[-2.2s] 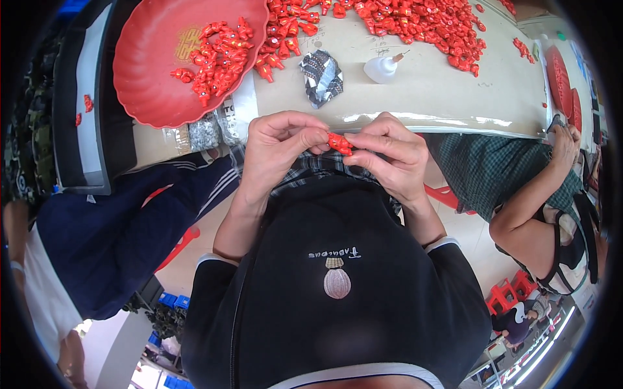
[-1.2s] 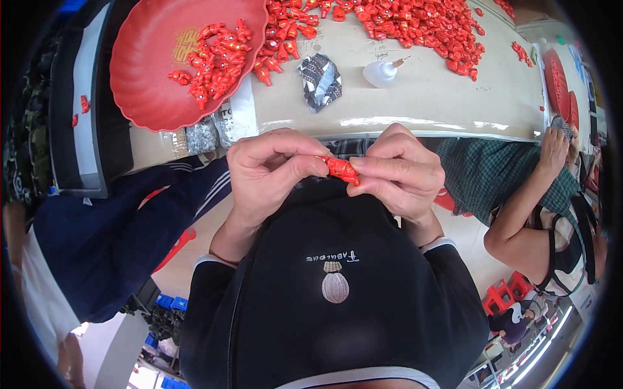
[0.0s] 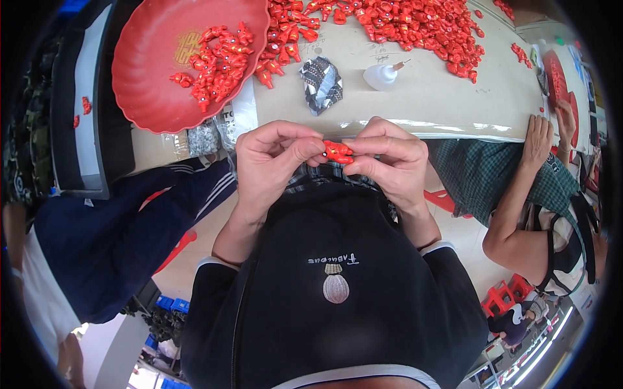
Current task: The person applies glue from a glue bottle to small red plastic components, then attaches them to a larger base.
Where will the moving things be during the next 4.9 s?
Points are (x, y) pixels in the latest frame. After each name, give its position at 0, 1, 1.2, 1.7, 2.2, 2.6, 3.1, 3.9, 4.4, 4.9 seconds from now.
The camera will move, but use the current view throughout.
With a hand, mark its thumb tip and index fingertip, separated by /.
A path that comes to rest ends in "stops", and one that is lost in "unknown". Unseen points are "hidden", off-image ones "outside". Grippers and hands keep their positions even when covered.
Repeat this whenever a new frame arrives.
assembled red plastic figurine: (338, 152) (333, 141) (332, 136) (225, 89) hidden hidden hidden hidden hidden hidden
white glue bottle: (381, 77) (381, 77) (381, 77) (381, 77) (381, 77) (381, 77) (381, 77) (405, 84) (403, 83) (402, 117)
pointed red plastic figurine head: hidden hidden hidden hidden hidden hidden hidden hidden (345, 83) (328, 98)
left hand: (315, 142)/(316, 132) (310, 130)/(315, 125) (308, 128)/(315, 119) (217, 102)/(204, 97) (119, 358)/(129, 367) outside outside (353, 36)/(366, 22) (341, 86)/(348, 69) (315, 102)/(325, 80)

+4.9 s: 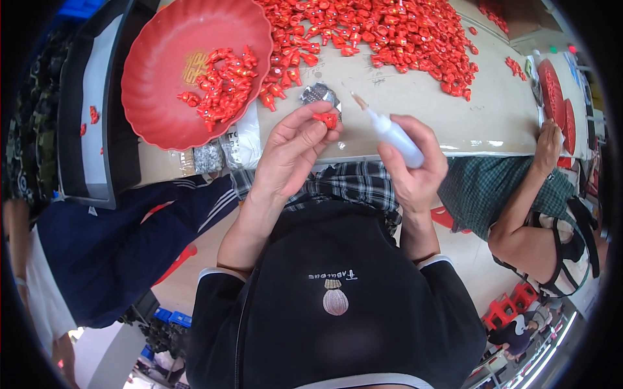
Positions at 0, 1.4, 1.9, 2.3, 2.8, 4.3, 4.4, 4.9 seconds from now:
white glue bottle: (396, 138) (382, 149) (383, 149) (383, 145) (384, 147) (380, 151) (385, 143) (400, 117)
pointed red plastic figurine head: (327, 120) hidden (316, 117) (316, 117) (312, 116) (313, 117) (316, 117) (319, 128)
right hand: (378, 144)/(396, 118) (361, 156)/(376, 127) (361, 156)/(377, 127) (362, 153)/(377, 124) (364, 153)/(379, 126) (359, 161)/(373, 131) unknown

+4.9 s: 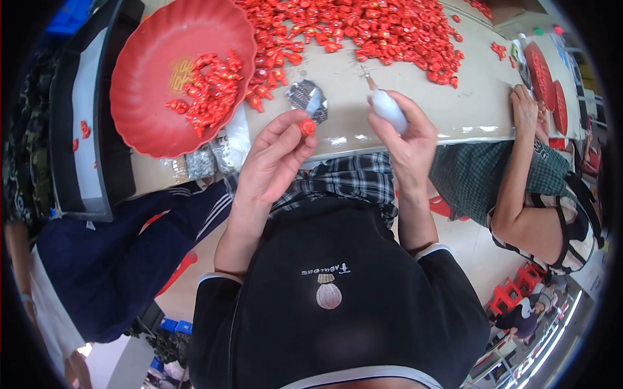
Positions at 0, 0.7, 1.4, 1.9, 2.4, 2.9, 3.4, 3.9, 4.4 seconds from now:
white glue bottle: (387, 110) (348, 89) stops
pointed red plastic figurine head: (308, 126) (312, 136) (318, 137) (330, 138) (331, 139) (330, 145) (327, 152) (327, 164) (326, 150)
red plastic figurine body: hidden hidden (390, 77) (365, 120) (346, 135) (345, 145) (342, 154) (340, 167) (338, 152)
left hand: (291, 128)/(304, 113) (294, 133)/(310, 122) (302, 135)/(320, 122) (316, 141)/(328, 123) (325, 142)/(334, 125) (325, 148)/(330, 131) (321, 153)/(328, 141) (319, 163)/(328, 151) (319, 150)/(324, 142)
right hand: (372, 117)/(379, 94) (386, 72)/(392, 61) (391, 79)/(397, 68) (373, 125)/(371, 107) (350, 143)/(352, 122) (346, 160)/(345, 133) (340, 164)/(342, 140) (339, 174)/(341, 154) (339, 161)/(340, 139)

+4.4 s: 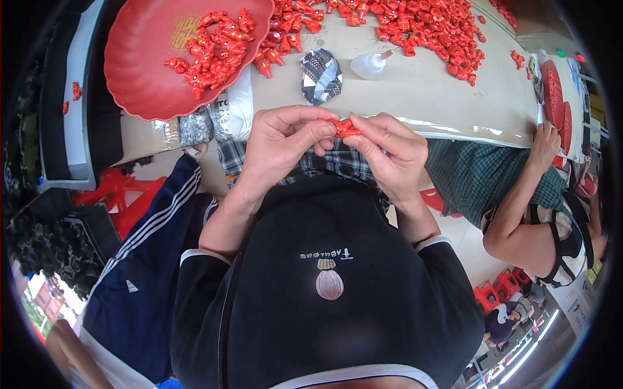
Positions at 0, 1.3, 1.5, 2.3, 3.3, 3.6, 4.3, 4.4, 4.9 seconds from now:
pointed red plastic figurine head: (337, 126) (332, 136) (335, 151) (331, 155) (329, 156) (329, 151) (335, 180) (336, 177) (330, 152)
red plastic figurine body: (349, 129) (349, 141) (351, 156) (349, 160) (346, 160) (346, 156) (351, 182) (351, 180) (348, 157)
left hand: (329, 125)/(335, 117) (327, 136)/(335, 123) (332, 151)/(337, 135) (333, 162)/(338, 143) (330, 161)/(335, 142) (329, 158)/(333, 139) (335, 195)/(337, 165) (336, 193)/(337, 163) (332, 161)/(335, 140)
right hand: (349, 140)/(353, 116) (347, 151)/(355, 126) (347, 165)/(357, 141) (345, 170)/(355, 146) (343, 171)/(353, 147) (342, 166)/(352, 143) (349, 189)/(355, 172) (349, 187)/(355, 170) (346, 169)/(354, 144)

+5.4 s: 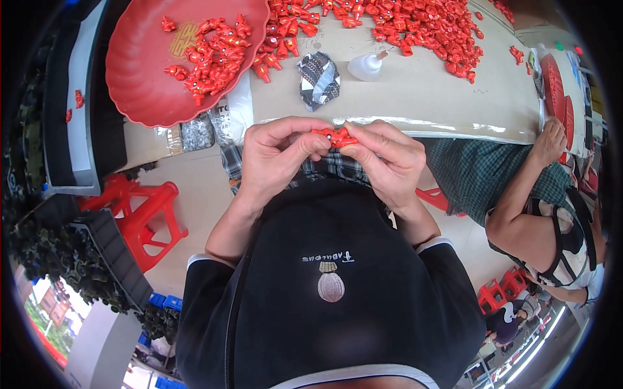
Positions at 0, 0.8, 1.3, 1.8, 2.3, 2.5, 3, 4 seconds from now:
pointed red plastic figurine head: (327, 136) (330, 127) (330, 125) (331, 127) (330, 124) (329, 125) (322, 120) (322, 123)
red plastic figurine body: (344, 138) (343, 130) (343, 128) stops
left hand: (322, 136)/(329, 125) (322, 126)/(326, 119) (322, 125)/(326, 118) (323, 125)/(326, 119) (321, 126)/(327, 120) (321, 127)/(327, 118) stops
right hand: (347, 148)/(349, 124) (345, 137)/(344, 117) (345, 133)/(343, 119) (345, 131)/(342, 121) (349, 129)/(345, 117) (352, 130)/(348, 116) (348, 130)/(346, 116) (345, 134)/(343, 119)

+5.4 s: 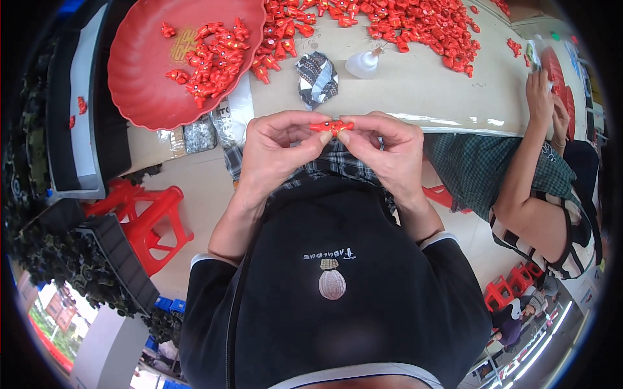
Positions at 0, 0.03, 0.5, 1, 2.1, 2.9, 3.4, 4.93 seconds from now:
pointed red plastic figurine head: (323, 126) (323, 126) (322, 127) (322, 128) (323, 124) (325, 121) (323, 121) (324, 113)
red plastic figurine body: (342, 127) (342, 127) (340, 127) (340, 128) hidden (341, 123) (341, 123) (326, 129)
left hand: (324, 137)/(328, 118) (324, 137)/(328, 118) (323, 137)/(327, 119) (323, 135)/(327, 120) (323, 133)/(327, 118) (321, 127)/(328, 109) (324, 134)/(328, 102) (337, 144)/(324, 93)

